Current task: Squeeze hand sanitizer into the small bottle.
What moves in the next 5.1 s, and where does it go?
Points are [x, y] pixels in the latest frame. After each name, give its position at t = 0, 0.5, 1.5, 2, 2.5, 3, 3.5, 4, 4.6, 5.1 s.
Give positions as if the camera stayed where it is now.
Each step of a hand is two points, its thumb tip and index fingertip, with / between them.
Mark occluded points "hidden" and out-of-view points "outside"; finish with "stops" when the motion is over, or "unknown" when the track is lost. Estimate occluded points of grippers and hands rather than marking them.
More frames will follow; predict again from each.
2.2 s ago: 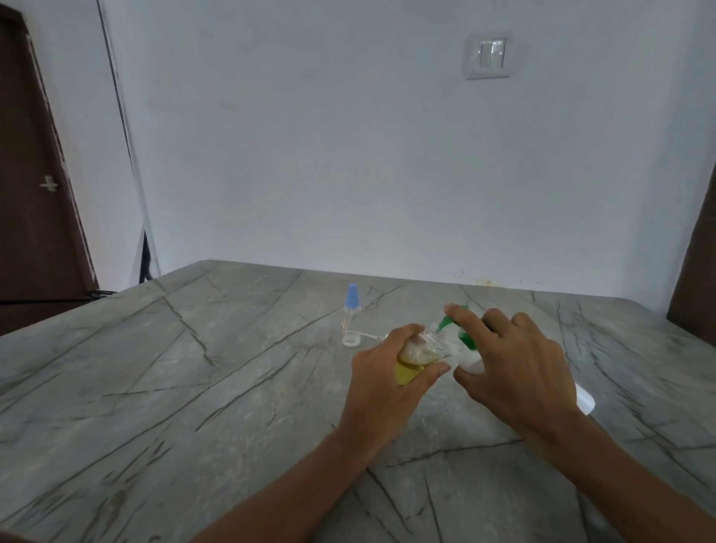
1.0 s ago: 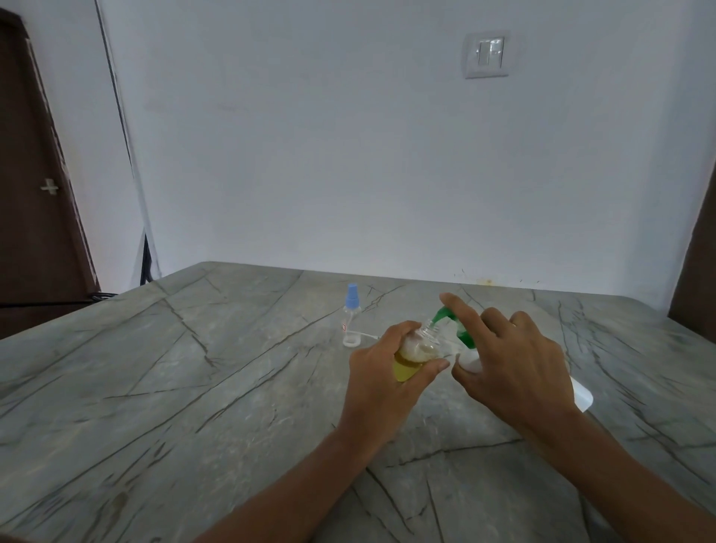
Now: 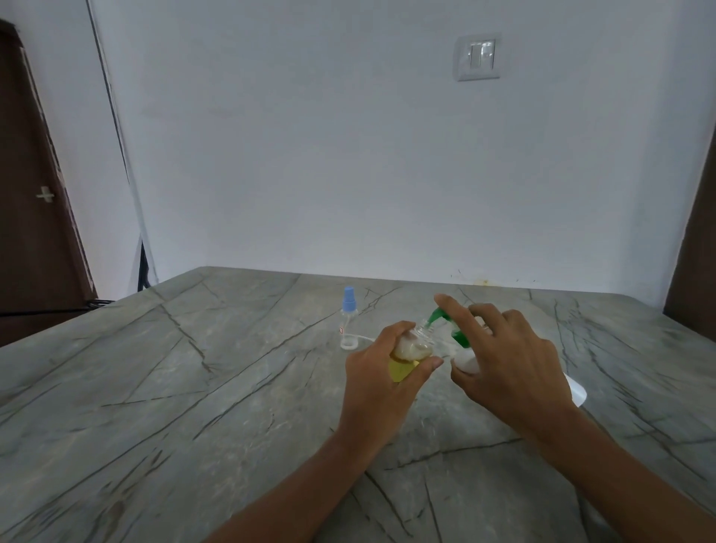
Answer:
left hand: [445, 355]/[416, 320] [447, 357]/[422, 320] [447, 357]/[422, 322] [444, 359]/[421, 324] [449, 365]/[422, 324] [445, 361]/[416, 321] [446, 367]/[415, 323] [449, 363]/[417, 323] [453, 365]/[427, 329] [446, 362]/[419, 325]

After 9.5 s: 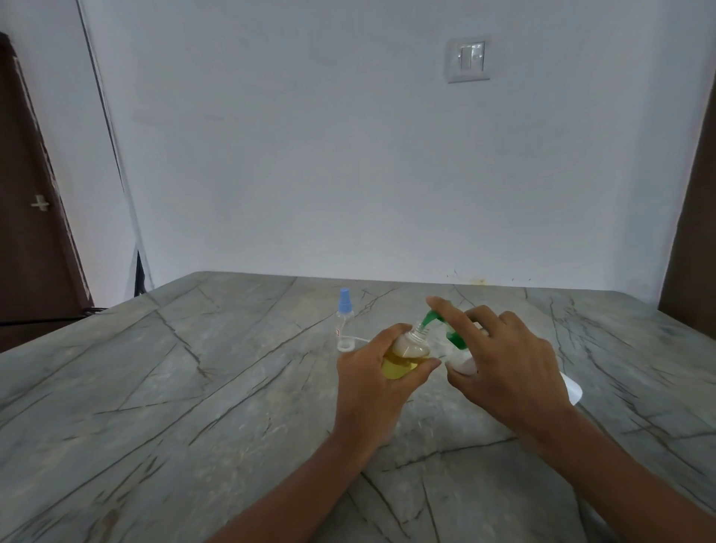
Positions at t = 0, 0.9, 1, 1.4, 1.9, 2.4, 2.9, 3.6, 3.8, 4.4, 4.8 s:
right hand: [445, 375]/[440, 294] [444, 375]/[441, 299] [444, 373]/[443, 298] [444, 374]/[442, 303] [445, 373]/[441, 298] [445, 373]/[441, 298] [443, 373]/[446, 305] [443, 373]/[442, 307] [443, 372]/[443, 306] [443, 374]/[437, 296] [445, 377]/[441, 309]

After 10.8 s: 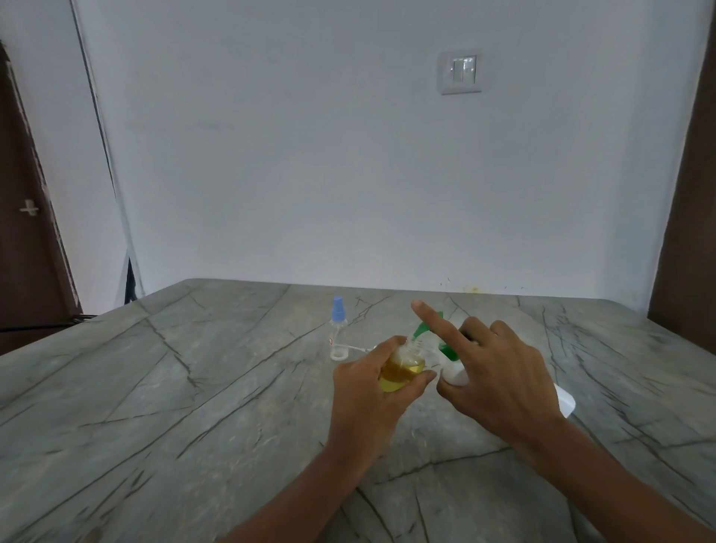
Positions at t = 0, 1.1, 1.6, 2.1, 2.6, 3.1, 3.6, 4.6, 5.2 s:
right hand: [430, 383]/[427, 296] [437, 386]/[432, 316] [436, 384]/[429, 311] [436, 385]/[434, 319] [435, 387]/[426, 306] [440, 391]/[430, 311] [437, 386]/[428, 303] [431, 383]/[433, 313] [433, 384]/[428, 306]

